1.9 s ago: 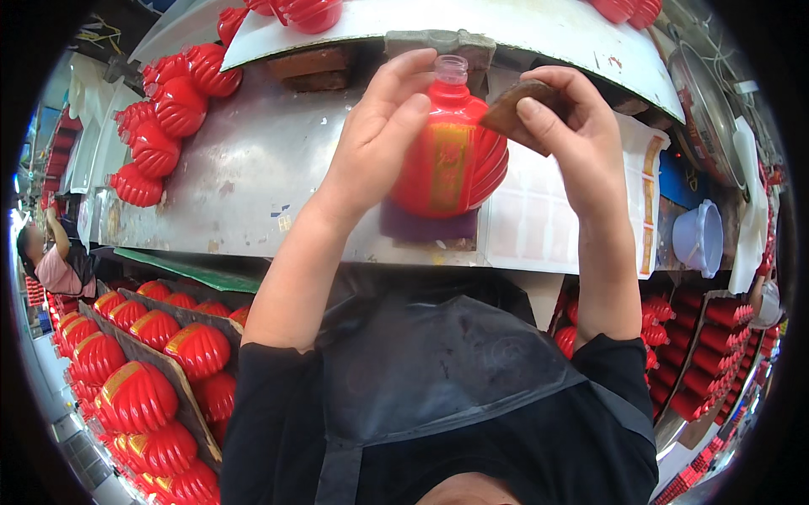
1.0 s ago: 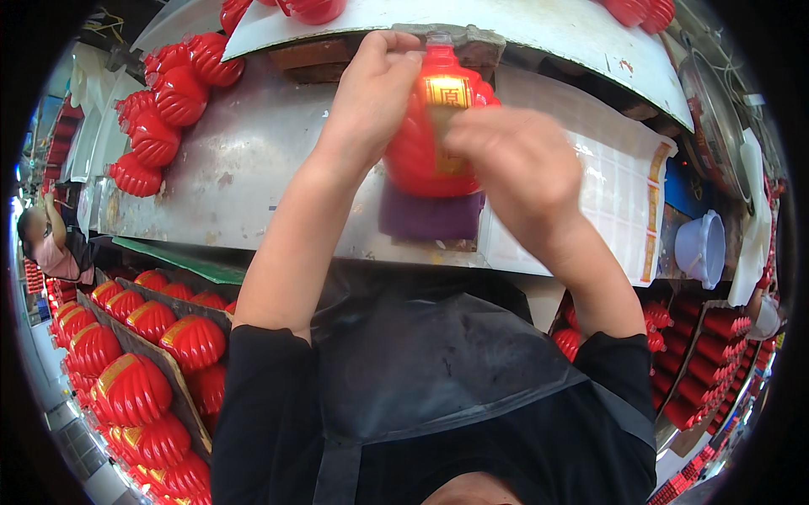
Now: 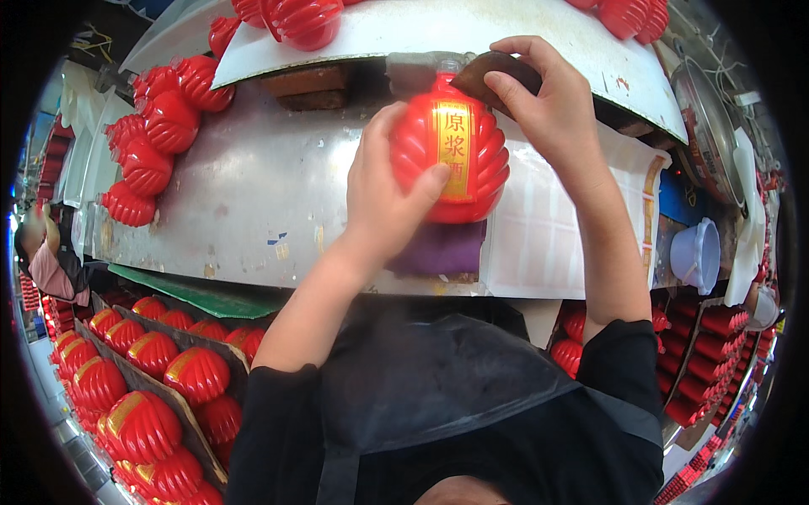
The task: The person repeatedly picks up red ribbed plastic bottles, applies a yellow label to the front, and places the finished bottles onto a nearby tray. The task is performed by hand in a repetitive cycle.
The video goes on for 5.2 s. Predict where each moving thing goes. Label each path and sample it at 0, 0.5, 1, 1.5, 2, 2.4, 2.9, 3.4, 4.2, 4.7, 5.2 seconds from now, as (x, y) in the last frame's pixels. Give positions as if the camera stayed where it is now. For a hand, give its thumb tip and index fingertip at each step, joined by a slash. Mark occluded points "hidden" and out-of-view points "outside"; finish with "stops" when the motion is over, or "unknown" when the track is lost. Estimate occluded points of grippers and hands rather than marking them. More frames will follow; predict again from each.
brown flat scraper: (490, 76) (457, 78) (445, 222) (497, 168) (519, 130) (497, 146) (410, 242) (308, 276) (266, 115) (321, 124) (425, 89)
red ribbed bottle: (451, 151) (450, 157) (450, 151) (444, 167) (446, 181) (439, 185) (370, 238) (291, 462) outside hidden hidden
left hand: (443, 169)/(396, 109) (444, 168)/(394, 102) (429, 112)/(416, 92) (422, 97)/(422, 84) (442, 97)/(445, 83) (423, 104)/(421, 90) (264, 182)/(279, 163) (240, 450)/(220, 433) outside outside outside
right hand: (489, 78)/(493, 53) (459, 64)/(453, 47) (481, 222)/(477, 215) (500, 167)/(509, 135) (517, 127)/(527, 97) (504, 138)/(510, 109) (418, 227)/(407, 206) (298, 267)/(265, 226) (251, 106)/(235, 86) (320, 112)/(302, 92) (399, 53)/(406, 59)

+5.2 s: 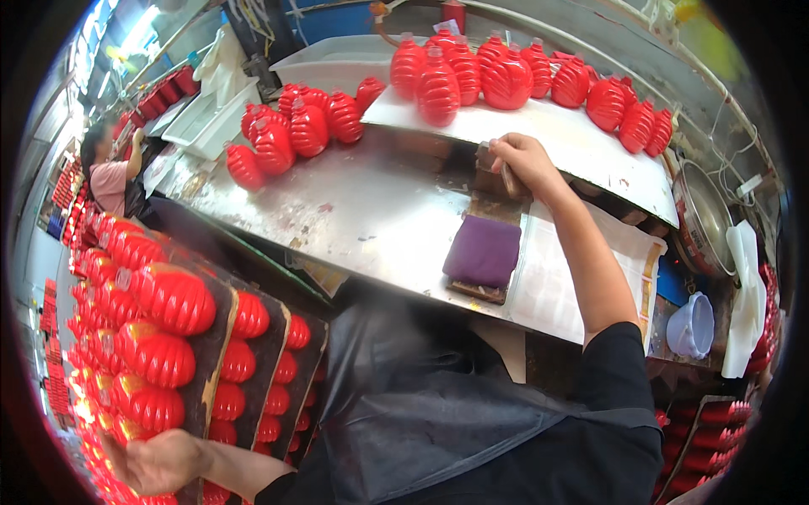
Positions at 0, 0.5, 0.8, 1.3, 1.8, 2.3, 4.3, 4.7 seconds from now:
brown flat scraper: (496, 169) (443, 93) (531, 102) hidden hidden hidden (608, 331) (614, 308)
red ribbed bottle: (437, 92) (436, 101) (472, 99) (737, 218) (722, 241) (714, 230) (497, 210) (493, 209)
red ribbed bottle: (308, 129) (308, 129) (311, 130) (307, 138) (318, 163) (343, 215) (378, 208) (378, 208)
red ribbed bottle: (344, 117) (344, 117) (344, 117) (344, 117) (343, 126) (385, 176) (423, 172) (423, 172)
left hand: (125, 452)/(101, 439) (288, 209)/(278, 184) (315, 113)/(292, 103) (307, 89)/(297, 89) (333, 106)/(321, 106) (372, 152)/(361, 146) (490, 224)/(463, 179) (488, 223)/(456, 178)
right hand: (487, 142)/(488, 149) (421, 63)/(429, 49) (499, 63)/(508, 67) (748, 231)/(742, 231) (737, 251)/(738, 265) (733, 241)/(728, 251) (628, 301)/(635, 295) (629, 288)/(632, 282)

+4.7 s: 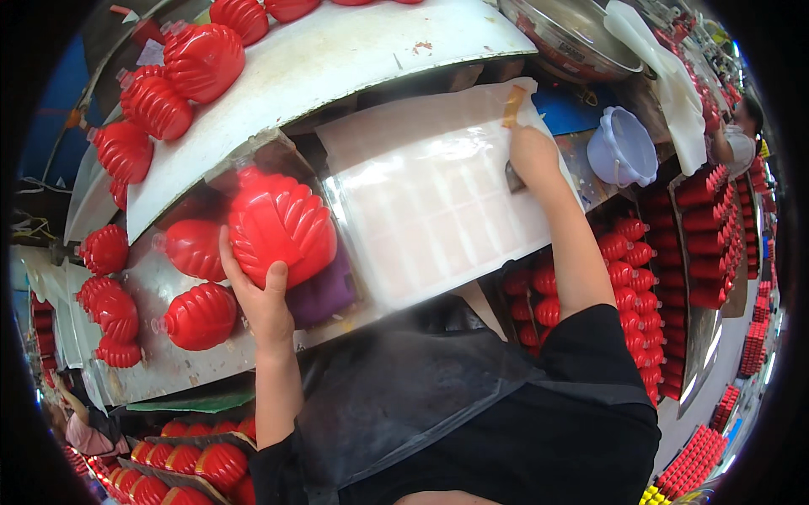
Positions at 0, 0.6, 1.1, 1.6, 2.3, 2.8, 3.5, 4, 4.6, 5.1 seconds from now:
brown flat scraper: (513, 175) (511, 218) (506, 272) (450, 268) (336, 258) (368, 268) (366, 272) (369, 264) (368, 262) (350, 254)
yellow label: (513, 106) (493, 203) (456, 241) (243, 227) (268, 232) (272, 228) stops
left hand: (280, 259)/(227, 225) (279, 253)/(226, 220) (308, 261)/(243, 213) (258, 214)/(233, 185) (283, 232)/(252, 185) (256, 239)/(239, 193) (268, 236)/(244, 192) (271, 239)/(242, 194) (280, 238)/(239, 191) (286, 231)/(258, 182)
right hand: (517, 144)/(515, 135) (492, 254)/(494, 227) (469, 224)/(467, 230) (304, 246)/(283, 239) (292, 214)/(278, 184) (305, 223)/(294, 169) (310, 233)/(291, 168) (311, 221)/(293, 167) (304, 219)/(295, 161) (294, 222)/(270, 178)

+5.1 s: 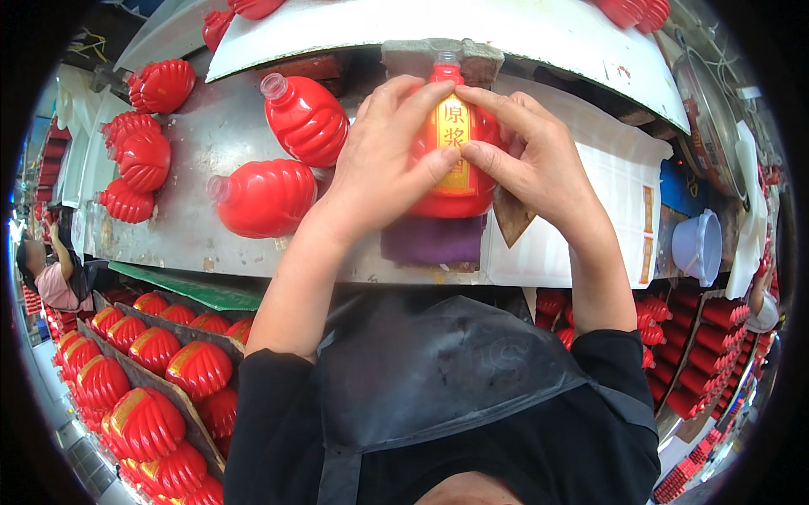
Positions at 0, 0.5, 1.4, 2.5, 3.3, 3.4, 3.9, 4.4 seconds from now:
brown flat scraper: (512, 212) (539, 158) (466, 175) (468, 204) (467, 155) (467, 148) (480, 104) (477, 114)
red ribbed bottle: (450, 149) (452, 147) (448, 146) (450, 149) (451, 143) (446, 149) (455, 167) (454, 177)
yellow label: (453, 141) (454, 141) (452, 138) (454, 140) (457, 140) (455, 137) (460, 178) (459, 195)
left hand: (452, 152)/(442, 84) (452, 156)/(437, 79) (417, 130)/(406, 80) (415, 121)/(414, 66) (412, 108)/(416, 65) (416, 100)/(423, 63) (459, 167)/(421, 61) (473, 159)/(442, 72)
right hand: (467, 147)/(462, 89) (514, 88)/(498, 68) (474, 210)/(473, 209) (484, 219)/(478, 227) (455, 216)/(441, 201) (478, 157)/(470, 129) (488, 100)/(478, 62) (491, 116)/(483, 77)

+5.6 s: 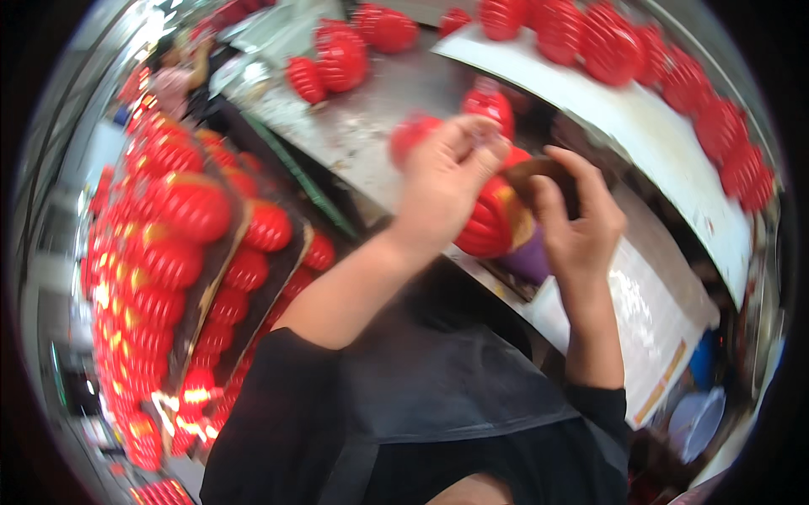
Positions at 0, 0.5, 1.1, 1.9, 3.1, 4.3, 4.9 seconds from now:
brown flat scraper: (537, 183) (437, 152) (477, 108) (457, 152) hidden hidden (629, 333)
red ribbed bottle: (490, 208) (214, 360) (143, 414) hidden hidden hidden hidden
red ribbed bottle: (415, 141) (415, 141) (415, 141) (425, 153) (759, 356) hidden (588, 260)
red ribbed bottle: (455, 21) (455, 21) (455, 21) (455, 21) (455, 21) (428, 126) (421, 120)
yellow label: (512, 215) (224, 372) hidden hidden hidden hidden hidden
left hand: (502, 147)/(503, 132) (185, 342)/(171, 322) (114, 413)/(113, 421) (102, 397)/(93, 392) (441, 27)/(422, 17) (437, 91)/(428, 77) (486, 81)/(481, 66)
right hand: (549, 181)/(560, 154) (445, 141)/(430, 117) (454, 65)/(453, 72) (421, 115)/(442, 103) unknown

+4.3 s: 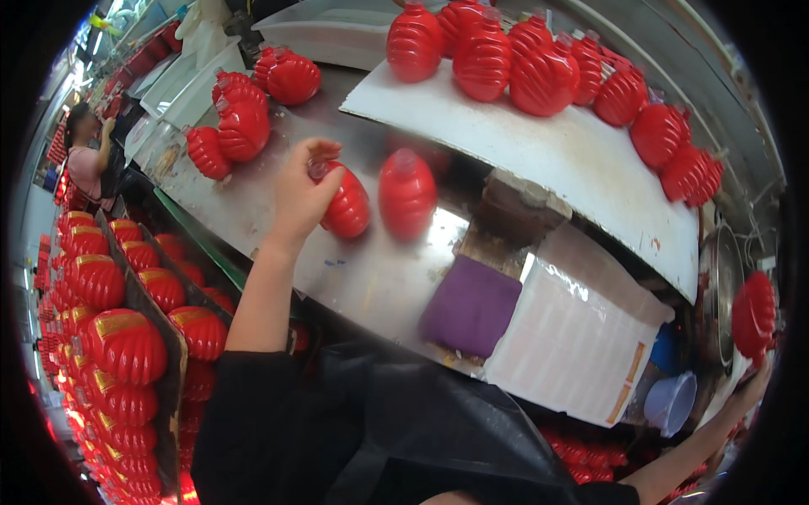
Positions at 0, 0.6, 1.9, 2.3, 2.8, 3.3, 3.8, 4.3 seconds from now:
brown flat scraper: hidden (582, 387) (558, 319) (551, 307) (521, 360) (592, 397) (572, 416) (547, 438)
red ribbed bottle: (753, 316) (538, 342) (505, 302) (510, 273) (512, 270) (514, 272) (513, 272) (506, 268)
red ribbed bottle: (406, 196) (409, 183) (646, 177) (642, 190) stops
red ribbed bottle: (343, 201) (331, 210) (600, 161) stops
yellow label: (636, 362) (636, 362) (636, 362) (636, 362) (636, 362) (633, 355) (599, 374) (571, 392)
left hand: (347, 161)/(336, 143) (402, 154)/(395, 133) (654, 114)/(657, 100) (506, 264)/(499, 212) (490, 270)/(473, 203) (481, 261)/(463, 200) (473, 250)/(463, 198) (485, 278)/(471, 213)

